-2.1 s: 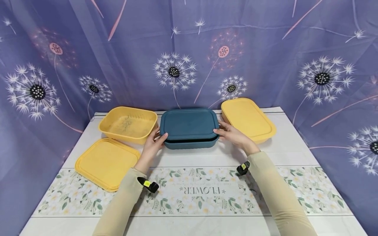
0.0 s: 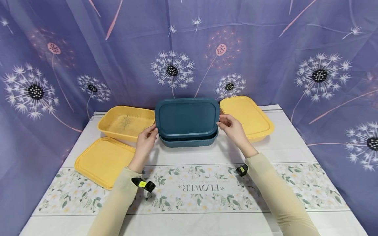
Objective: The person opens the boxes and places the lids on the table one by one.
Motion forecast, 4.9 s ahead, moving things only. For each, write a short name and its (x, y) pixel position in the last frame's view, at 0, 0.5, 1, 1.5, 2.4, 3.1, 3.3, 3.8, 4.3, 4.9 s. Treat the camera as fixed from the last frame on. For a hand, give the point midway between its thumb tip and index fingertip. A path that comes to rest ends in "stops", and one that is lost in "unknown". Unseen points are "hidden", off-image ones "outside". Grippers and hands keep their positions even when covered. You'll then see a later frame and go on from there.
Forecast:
teal plastic lid: (187, 117) (187, 119) (187, 120) (188, 121) (188, 123) (188, 124) (189, 125) (189, 127) (189, 132) (192, 138)
left hand: (158, 126) (157, 127) (157, 128) (157, 128) (156, 127) (155, 126) (155, 127) (154, 128) (152, 132) (155, 138)
right hand: (220, 120) (221, 121) (223, 122) (225, 121) (222, 126) (225, 125) (226, 126) (228, 128) (230, 132) (233, 138)

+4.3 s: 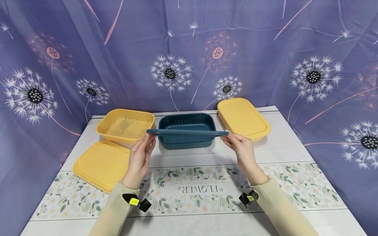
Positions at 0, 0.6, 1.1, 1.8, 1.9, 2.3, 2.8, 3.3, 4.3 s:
teal plastic lid: (187, 133) (190, 139) (190, 143) (189, 141) (189, 140) (191, 139) (191, 142) (190, 145) (190, 150)
left hand: (151, 133) (154, 139) (155, 143) (155, 140) (156, 139) (158, 138) (159, 141) (159, 146) (160, 147)
right hand: (227, 132) (230, 139) (230, 143) (227, 141) (227, 141) (227, 137) (227, 142) (226, 145) (225, 147)

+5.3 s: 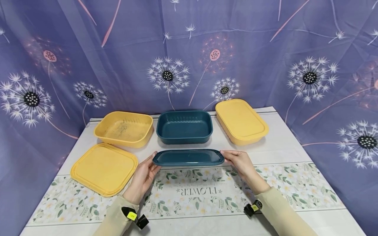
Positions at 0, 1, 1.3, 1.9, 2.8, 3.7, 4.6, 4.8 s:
teal plastic lid: (188, 158) (189, 167) (190, 169) (190, 172) stops
left hand: (156, 154) (158, 160) (159, 162) (159, 164) (160, 165) (161, 166) stops
right hand: (224, 152) (224, 156) (224, 157) (223, 159) (222, 160) (223, 162) (224, 175) (223, 174)

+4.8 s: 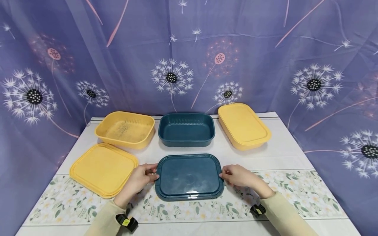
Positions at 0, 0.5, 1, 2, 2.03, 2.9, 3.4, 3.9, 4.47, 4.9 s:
teal plastic lid: (190, 176) (186, 173) (183, 170) (179, 168) (179, 168) (177, 166) (176, 165) stops
left hand: (160, 170) (157, 168) (155, 168) (151, 166) (151, 166) (149, 165) (148, 162) (148, 160) stops
right hand: (225, 178) (221, 173) (217, 169) (212, 164) (212, 163) (209, 161) stops

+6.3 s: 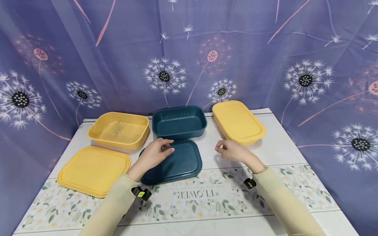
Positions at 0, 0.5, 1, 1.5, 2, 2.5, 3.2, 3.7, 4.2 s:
left hand: (177, 146) (190, 141) (197, 137) (201, 139) (202, 140) (206, 137) (217, 124) (222, 126) (222, 129)
right hand: (218, 150) (228, 144) (233, 141) (236, 139) (237, 139) (242, 143) (246, 145) (249, 149) (251, 148)

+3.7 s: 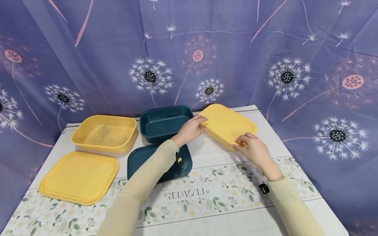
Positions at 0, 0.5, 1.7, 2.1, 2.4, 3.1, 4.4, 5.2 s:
yellow plastic box with lid: (227, 125) (227, 126) (226, 126) (226, 127) (226, 127) (227, 127) (232, 135) (231, 135)
left hand: (210, 125) (210, 128) (212, 136) (214, 138) (213, 136) (206, 127) (208, 136) (206, 136)
right hand: (236, 145) (239, 145) (249, 139) (250, 138) (251, 138) (256, 131) (261, 141) (261, 141)

